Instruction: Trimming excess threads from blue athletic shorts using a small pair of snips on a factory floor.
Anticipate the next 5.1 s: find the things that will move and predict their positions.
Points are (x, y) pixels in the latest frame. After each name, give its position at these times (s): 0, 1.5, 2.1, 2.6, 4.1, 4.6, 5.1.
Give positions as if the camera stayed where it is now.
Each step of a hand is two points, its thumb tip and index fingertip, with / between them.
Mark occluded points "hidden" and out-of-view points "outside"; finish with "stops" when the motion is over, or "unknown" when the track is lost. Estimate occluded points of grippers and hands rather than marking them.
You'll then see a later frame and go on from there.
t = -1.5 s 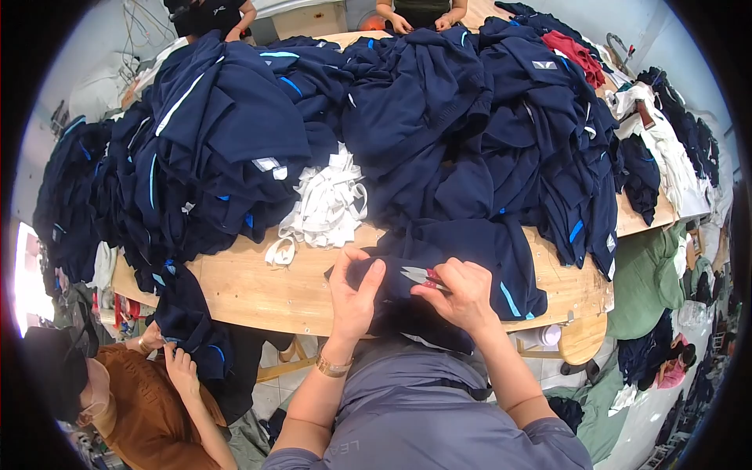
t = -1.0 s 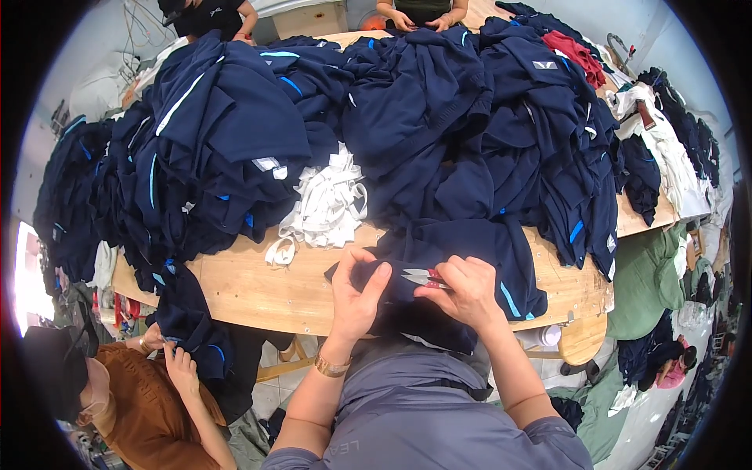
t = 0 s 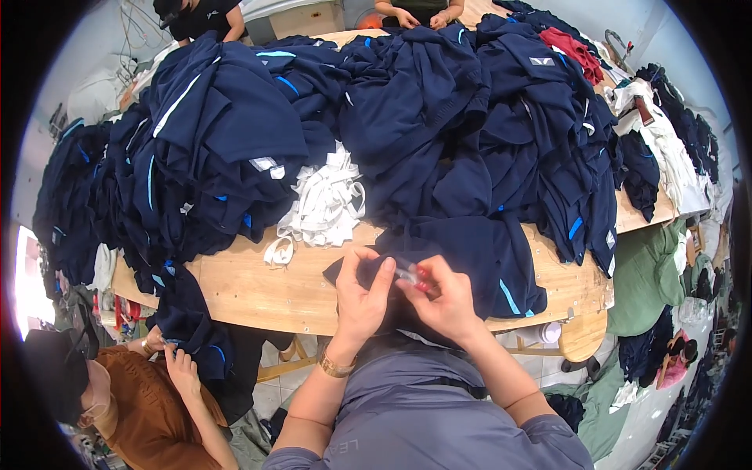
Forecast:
red-handled thread snips: (415, 278) (436, 274) (412, 340) (427, 277) (433, 298) (438, 281) (447, 271)
right hand: (402, 287)/(419, 276) (416, 293)/(440, 282) (398, 335)/(394, 321) (411, 291)/(437, 284) (413, 292)/(414, 273) (414, 275)/(418, 268) (431, 280)/(437, 281)

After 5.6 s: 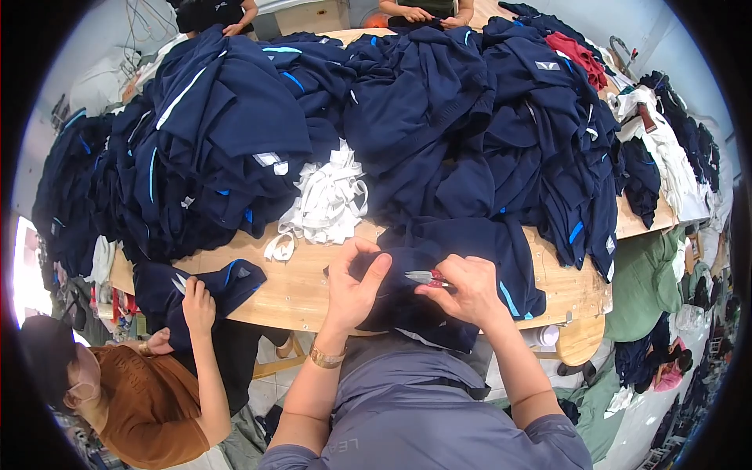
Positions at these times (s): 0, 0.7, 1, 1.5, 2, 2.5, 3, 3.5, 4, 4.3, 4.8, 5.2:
red-handled thread snips: (432, 278) (431, 280) (430, 280) (448, 269) (418, 348) (434, 282) (429, 285) (412, 331) (483, 234) (483, 232) (425, 261) (487, 229)
left hand: (389, 257)/(379, 258) (396, 262)/(383, 263) (400, 262)/(386, 264) (396, 259)/(384, 261) (385, 250)/(376, 254) (388, 254)/(378, 256) (391, 258)/(380, 260) (381, 251)/(376, 254) (406, 284)/(402, 265) (390, 279)/(390, 264) (401, 277)/(397, 256) (407, 287)/(399, 259)
right hand: (417, 291)/(445, 282) (419, 295)/(449, 283) (420, 295)/(449, 282) (422, 290)/(443, 274) (403, 346)/(411, 326) (421, 295)/(445, 286) (414, 299)/(440, 288) (399, 318)/(402, 310) (456, 239)/(455, 248) (458, 235)/(456, 244) (405, 260)/(408, 245) (451, 240)/(441, 233)

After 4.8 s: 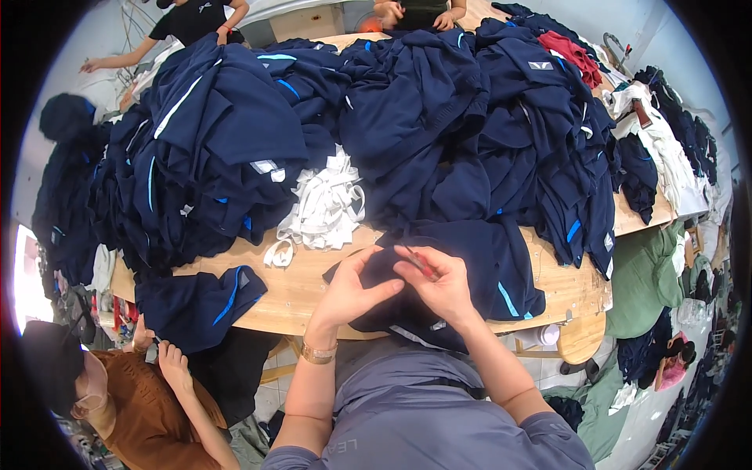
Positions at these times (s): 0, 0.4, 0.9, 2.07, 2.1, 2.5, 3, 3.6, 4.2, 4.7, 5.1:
red-handled thread snips: (422, 264) (481, 232) (501, 209) (407, 248) (408, 249) (420, 281) (449, 283) (433, 264) stops
left hand: (398, 281)/(393, 260) (404, 291)/(396, 264) (392, 287)/(389, 262) (374, 265)/(383, 258) (375, 266)/(385, 256) (375, 259)/(383, 251) (369, 251)/(378, 247) (368, 259)/(380, 252) (372, 261)/(383, 254) (377, 266)/(387, 258) (378, 270)/(384, 262)
right hand: (401, 264)/(404, 250) (446, 243)/(436, 237) (477, 215)/(469, 224) (398, 252)/(411, 253) (398, 252)/(408, 253) (406, 272)/(415, 269) (418, 299)/(435, 277) (415, 280)/(441, 270) (417, 285)/(440, 270) (421, 285)/(442, 269) (423, 284)/(442, 269)

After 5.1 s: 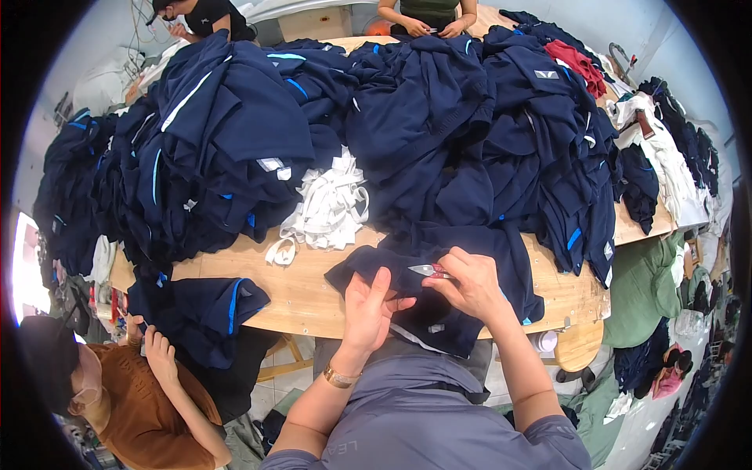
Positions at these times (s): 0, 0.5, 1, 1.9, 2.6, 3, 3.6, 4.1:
red-handled thread snips: (435, 271) (431, 272) (429, 285) (439, 261) (432, 267) (432, 272) (434, 263) (435, 293)
right hand: (425, 286)/(444, 271) (408, 273)/(412, 249) (417, 275)/(415, 259) (424, 271)/(446, 265) (421, 280)/(446, 272) (420, 284)/(446, 275) (408, 275)/(428, 264) (416, 306)/(428, 293)

